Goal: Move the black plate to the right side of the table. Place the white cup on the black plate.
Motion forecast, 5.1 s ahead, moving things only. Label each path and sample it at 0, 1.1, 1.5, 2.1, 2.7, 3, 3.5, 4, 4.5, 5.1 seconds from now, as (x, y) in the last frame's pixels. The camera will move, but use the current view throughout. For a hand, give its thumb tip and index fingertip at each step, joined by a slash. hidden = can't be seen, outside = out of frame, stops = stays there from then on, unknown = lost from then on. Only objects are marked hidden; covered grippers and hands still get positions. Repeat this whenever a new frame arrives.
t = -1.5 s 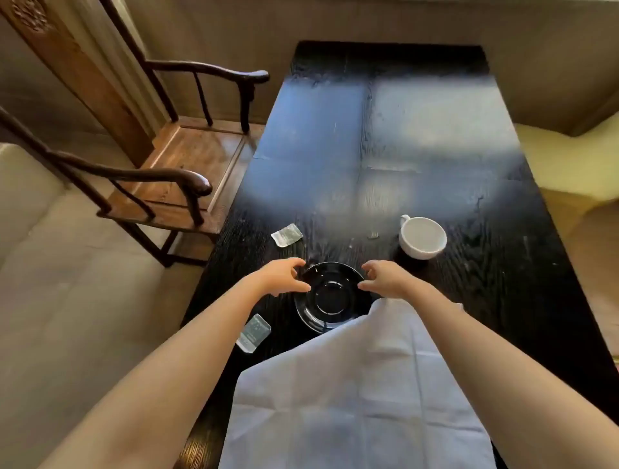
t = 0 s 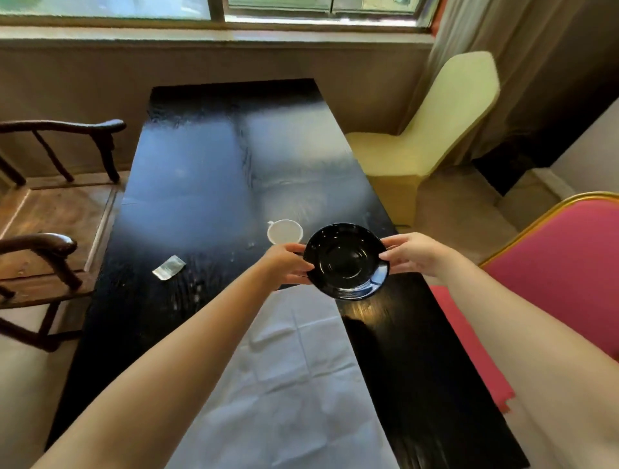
black plate: (345, 261) (419, 352) stops
white cup: (285, 233) (285, 233) (285, 233) (285, 233) (290, 239) (293, 240) (347, 236) (422, 292) (436, 343) (430, 344)
left hand: (309, 272)/(316, 257) (398, 353)/(392, 338) (370, 316)/(364, 315) (288, 268)/(281, 266) (292, 256)/(280, 232) (295, 256)/(285, 232) (343, 253)/(336, 230) (419, 313)/(409, 282) (437, 365)/(423, 329) (432, 367)/(418, 326)
right hand: (382, 259)/(371, 248) (464, 354)/(450, 342) (446, 319)/(434, 307) (357, 259)/(343, 251) (303, 252)/(292, 227) (304, 253)/(294, 228) (351, 256)/(350, 222) (428, 319)/(431, 276) (444, 372)/(447, 327) (442, 375)/(446, 326)

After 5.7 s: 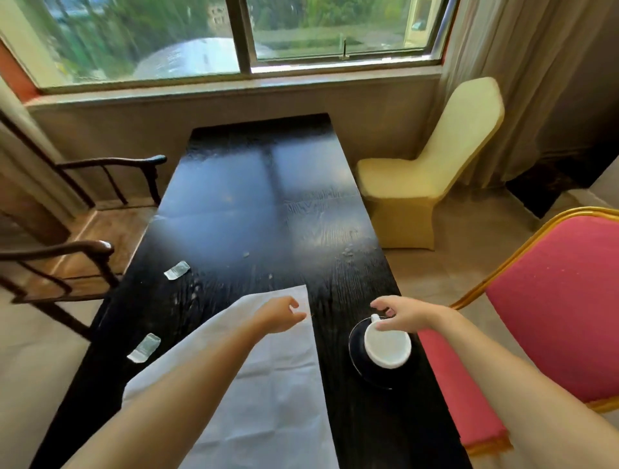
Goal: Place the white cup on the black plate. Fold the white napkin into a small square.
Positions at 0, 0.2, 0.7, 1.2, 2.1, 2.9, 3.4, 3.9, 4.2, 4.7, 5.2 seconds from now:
white cloth napkin: (247, 392) (247, 392) (247, 392) (224, 423) (183, 339) (176, 247) (181, 262) (200, 367) (204, 369) (207, 341) (222, 325)
left hand: (305, 310)/(297, 303) (252, 326)/(244, 316) (167, 453)/(165, 407) outside/(162, 448) (78, 335)/(77, 341) (16, 174)/(49, 183) (49, 274)/(74, 258) (95, 461)/outside (90, 459)/(103, 454) (111, 337)/(115, 336) (142, 308)/(146, 311)
right hand: (373, 325)/(370, 301) (326, 316)/(327, 301) (249, 438)/(265, 387) outside (259, 284)/(275, 284) (284, 137)/(280, 142) (294, 241)/(295, 240) (313, 400)/(308, 408) (314, 388)/(309, 393) (289, 284)/(290, 288) (289, 268)/(287, 274)

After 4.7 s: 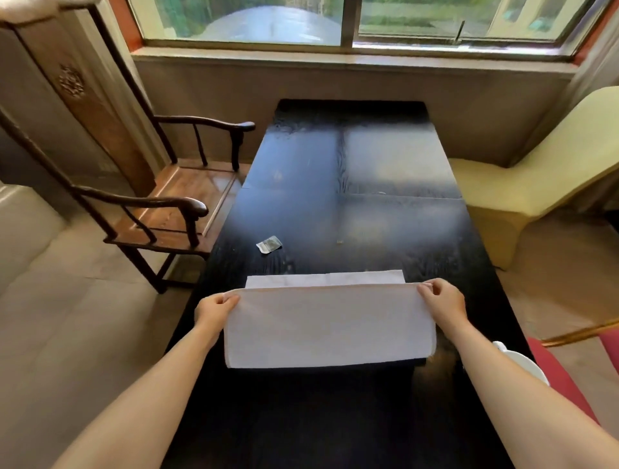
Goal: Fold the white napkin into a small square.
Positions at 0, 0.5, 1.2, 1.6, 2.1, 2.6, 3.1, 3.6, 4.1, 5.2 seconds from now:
white cloth napkin: (329, 324) (325, 307) (325, 309) (325, 309) (325, 309) (325, 309) (326, 295) (323, 287) stops
left hand: (237, 297)/(237, 296) (249, 272)/(251, 276) (301, 294)/(292, 279) (305, 315)/(299, 301) (276, 341)/(281, 317) (231, 358)/(259, 332) (248, 289)/(250, 290) (251, 268)/(250, 277) (264, 271)/(261, 258) (257, 301)/(271, 281)
right hand: (420, 285)/(419, 289) (398, 265)/(394, 271) (354, 284)/(357, 270) (311, 316)/(312, 304) (371, 317)/(374, 294) (383, 341)/(376, 313) (395, 291)/(398, 297) (394, 267)/(395, 276) (371, 262)/(378, 252) (375, 302)/(367, 276)

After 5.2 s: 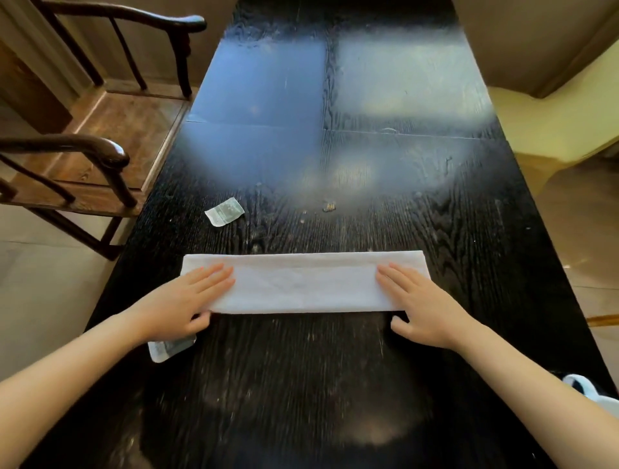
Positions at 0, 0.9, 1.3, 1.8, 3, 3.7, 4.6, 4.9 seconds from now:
white cloth napkin: (306, 282) (320, 278) (322, 284) (319, 284) (288, 284) (294, 290) (323, 326) (315, 329)
left hand: (205, 310)/(227, 275) (201, 254)/(200, 266) (198, 265)/(200, 263) (314, 284)/(305, 252) (282, 272)/(274, 247) (228, 251)/(223, 259) (308, 319)/(298, 297) (299, 316)/(284, 299)
right hand: (391, 313)/(376, 267) (435, 260)/(434, 278) (438, 277)/(436, 265) (442, 268)/(431, 266) (317, 281)/(329, 248) (324, 308)/(350, 284) (345, 320)/(349, 288) (324, 320)/(327, 290)

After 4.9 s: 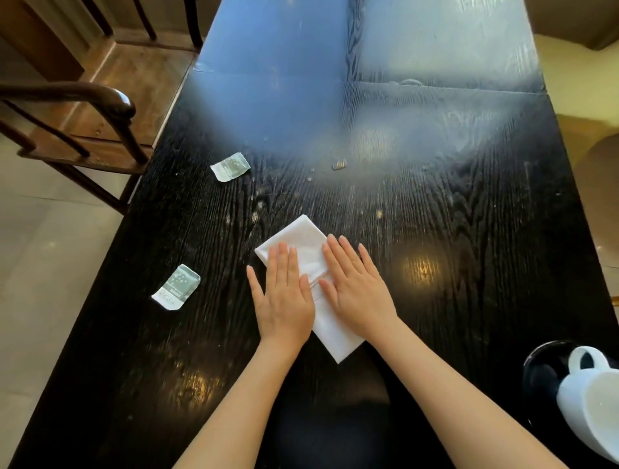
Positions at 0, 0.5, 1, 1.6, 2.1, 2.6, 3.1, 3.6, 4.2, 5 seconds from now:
white cloth napkin: (316, 285) (316, 285) (315, 283) (336, 288) (315, 275) (311, 272) (333, 296) (334, 300) (330, 296) (328, 303)
left hand: (299, 271)/(287, 256) (298, 252)/(288, 232) (295, 248)/(281, 217) (310, 248)/(313, 246) (281, 234)/(281, 223) (270, 242)/(270, 220) (320, 308)/(337, 298) (347, 340)/(349, 317) (321, 301)/(312, 275) (310, 268)/(308, 279)
right hand: (325, 277)/(331, 248) (325, 277)/(331, 251) (311, 297)/(342, 262) (379, 269)/(364, 262) (353, 269)/(360, 255) (303, 325)/(333, 278) (372, 247)/(348, 268) (358, 275)/(349, 267) (347, 291)/(353, 261) (354, 277)/(366, 276)

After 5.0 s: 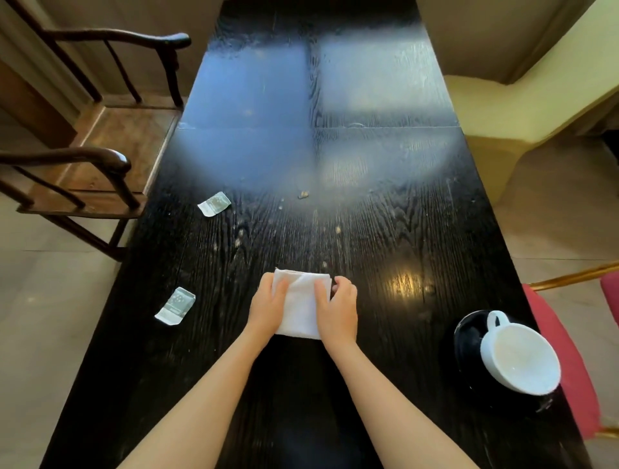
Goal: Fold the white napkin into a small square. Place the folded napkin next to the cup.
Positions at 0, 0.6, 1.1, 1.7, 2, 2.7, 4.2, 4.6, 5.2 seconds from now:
white cloth napkin: (301, 304) (309, 340) (317, 364) (328, 356) (370, 323) (461, 258) (480, 260) stops
small silver-green foil wrapper: (175, 306) (175, 306) (175, 306) (175, 306) (175, 306) (175, 306) (175, 306) (175, 306) (178, 289)
left hand: (284, 277)/(284, 287) (280, 311)/(285, 325) (287, 337)/(299, 352) (308, 330)/(309, 350) (342, 296)/(353, 313) (450, 238)/(456, 257) (272, 267)/(270, 257) (167, 293)/(167, 272) (182, 290)/(182, 286)
right hand: (319, 280)/(331, 280) (330, 309)/(327, 335) (331, 324)/(332, 357) (357, 338)/(354, 353) (421, 294)/(410, 309) (509, 226)/(502, 242) (361, 257)/(366, 249) (231, 272)/(246, 257) (227, 248)/(238, 240)

